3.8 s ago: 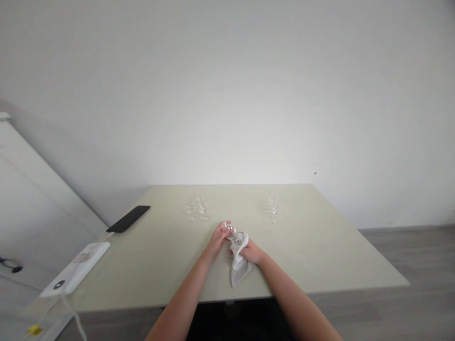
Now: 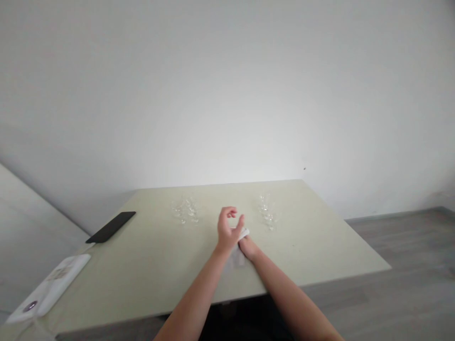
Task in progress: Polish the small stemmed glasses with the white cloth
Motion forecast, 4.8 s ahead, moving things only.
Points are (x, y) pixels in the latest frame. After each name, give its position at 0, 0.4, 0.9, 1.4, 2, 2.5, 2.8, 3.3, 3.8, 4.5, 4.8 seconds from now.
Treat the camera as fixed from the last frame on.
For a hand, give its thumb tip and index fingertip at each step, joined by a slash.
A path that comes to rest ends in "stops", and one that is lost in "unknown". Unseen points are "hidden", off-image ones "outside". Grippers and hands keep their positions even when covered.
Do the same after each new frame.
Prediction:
white cloth: hidden (239, 232) (239, 238) (238, 239) (238, 245) (238, 245) (233, 243) stops
small clear stemmed glass: (193, 213) (193, 213) (198, 218) (224, 229) stops
left hand: (242, 217)/(235, 210) (207, 220)/(192, 216) (208, 216)/(203, 218) (223, 228)/(222, 225) (228, 231)/(230, 229) (229, 231)/(232, 227) (228, 231)/(230, 228) (228, 231)/(229, 228) (229, 232)/(231, 229) (228, 231)/(230, 227) (228, 230)/(231, 224)

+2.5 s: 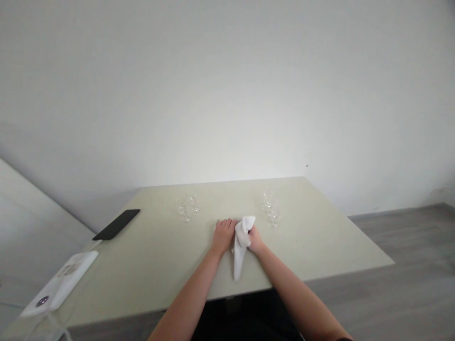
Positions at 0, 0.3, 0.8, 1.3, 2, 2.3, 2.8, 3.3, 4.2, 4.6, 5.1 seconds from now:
white cloth: (242, 242) (238, 240) (236, 237) (238, 241) (237, 240) (237, 240) (237, 238) (236, 232) (240, 237) (235, 235) (235, 235)
left hand: (233, 228)/(236, 224) (231, 228)/(234, 225) (231, 228)/(232, 225) (232, 229)/(234, 226) (232, 228)/(234, 224) (232, 226)/(234, 221) (232, 227)/(234, 221) (225, 226)/(226, 216) (239, 230)/(232, 216) (227, 220)/(225, 217) (227, 221)/(228, 217)
right hand: (238, 231)/(237, 229) (236, 238)/(233, 228) (235, 242)/(231, 229) (236, 238)/(234, 228) unknown

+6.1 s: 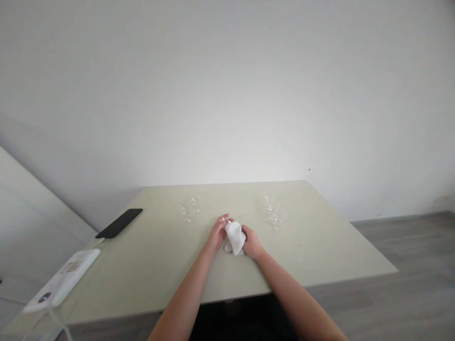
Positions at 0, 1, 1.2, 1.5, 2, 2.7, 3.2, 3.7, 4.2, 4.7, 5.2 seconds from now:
white cloth: (236, 238) (237, 236) (233, 232) (235, 231) (237, 233) (230, 249) (231, 250) (234, 250) (239, 247) (241, 247) (243, 247)
small clear stemmed glass: (227, 225) (227, 223) (222, 221) (218, 220) (224, 220) (221, 219) (230, 217) (243, 209) (253, 203) (256, 202) (257, 202)
left hand: (225, 221)/(228, 216) (227, 221)/(229, 217) (213, 216)/(220, 214) (210, 216)/(213, 210) (218, 221)/(219, 211) (221, 219)/(214, 209) (238, 222)/(231, 207) (250, 210)/(243, 198) (259, 203)/(251, 193) (261, 201)/(252, 190) (263, 200)/(253, 189)
right hand: (236, 239)/(235, 234) (236, 238)/(235, 232) (239, 235)/(236, 231) (238, 233)/(236, 230) (241, 226)/(237, 233) (233, 244)/(230, 246) (232, 242)/(231, 244) (231, 242)/(231, 244) (234, 240)/(231, 241) (236, 237)/(233, 239) (235, 234)/(233, 236)

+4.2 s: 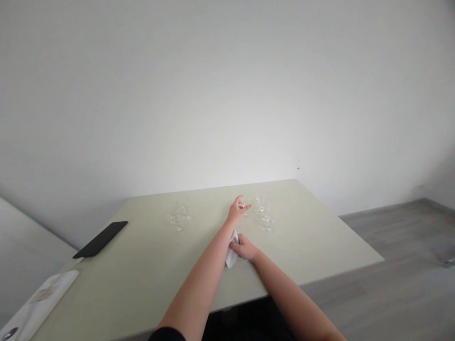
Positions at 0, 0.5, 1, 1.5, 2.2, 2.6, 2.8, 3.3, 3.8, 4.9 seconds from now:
white cloth: (232, 252) (235, 252) (237, 252) (232, 251) (231, 231) stops
small clear stemmed glass: (176, 221) (176, 221) (176, 221) (176, 221) (176, 221) (176, 221) (174, 221) (190, 225) (213, 232) (222, 242)
left hand: (251, 205)/(243, 196) (253, 203)/(244, 193) (254, 202)/(244, 192) (240, 200)/(233, 194) (181, 221)/(154, 222) (190, 220)/(169, 220) (186, 219)/(173, 221) (203, 223)/(197, 219) (224, 236)/(219, 236) (230, 254)/(232, 230)
right hand: (228, 245)/(224, 247) (229, 243)/(227, 245) (228, 240)/(226, 242) (230, 239)/(228, 244) (254, 218)/(228, 223) (249, 218)/(227, 223) (246, 219)/(226, 224) (234, 234)/(225, 233) (228, 242)/(223, 240) (220, 246)/(215, 243)

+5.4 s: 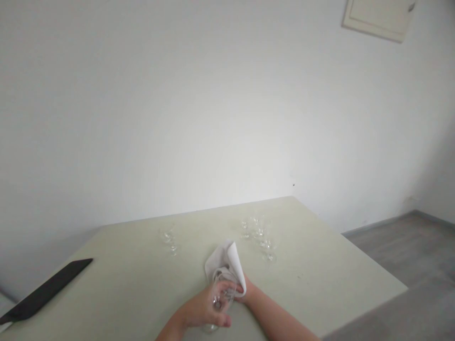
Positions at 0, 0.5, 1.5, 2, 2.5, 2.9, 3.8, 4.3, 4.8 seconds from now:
white cloth: (229, 263) (232, 261) (243, 275) (230, 265) (224, 264) (224, 274) (220, 275) (211, 276) (208, 272)
small clear stemmed glass: (221, 296) (219, 292) (222, 282) (211, 280) (203, 267) (212, 266) (209, 276) (207, 279) (204, 281)
left hand: (229, 331)/(238, 292) (233, 317)/(236, 285) (235, 295)/(232, 276) (226, 288)/(222, 282) (215, 268)/(206, 254) (214, 267)/(219, 253) (211, 270)/(212, 266) (210, 271)/(210, 268) unknown

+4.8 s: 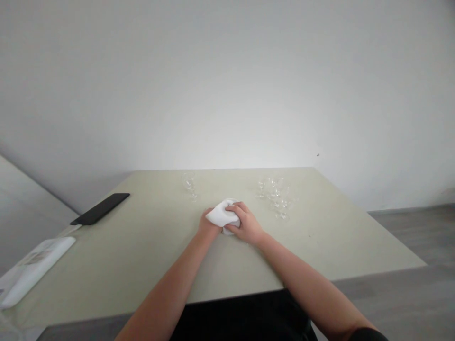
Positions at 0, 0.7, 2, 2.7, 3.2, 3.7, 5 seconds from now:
white cloth: (224, 216) (238, 226) (240, 231) (241, 232) (239, 226) (236, 225) (238, 234)
small clear stemmed glass: (223, 218) (224, 210) (230, 224) (232, 224) (228, 214) (230, 210) (224, 209)
right hand: (226, 225)/(226, 211) (232, 210)/(230, 210) (235, 226)/(239, 225) (237, 227)/(239, 229) (235, 217)/(237, 219) (226, 226)/(224, 221) (226, 228)/(230, 232)

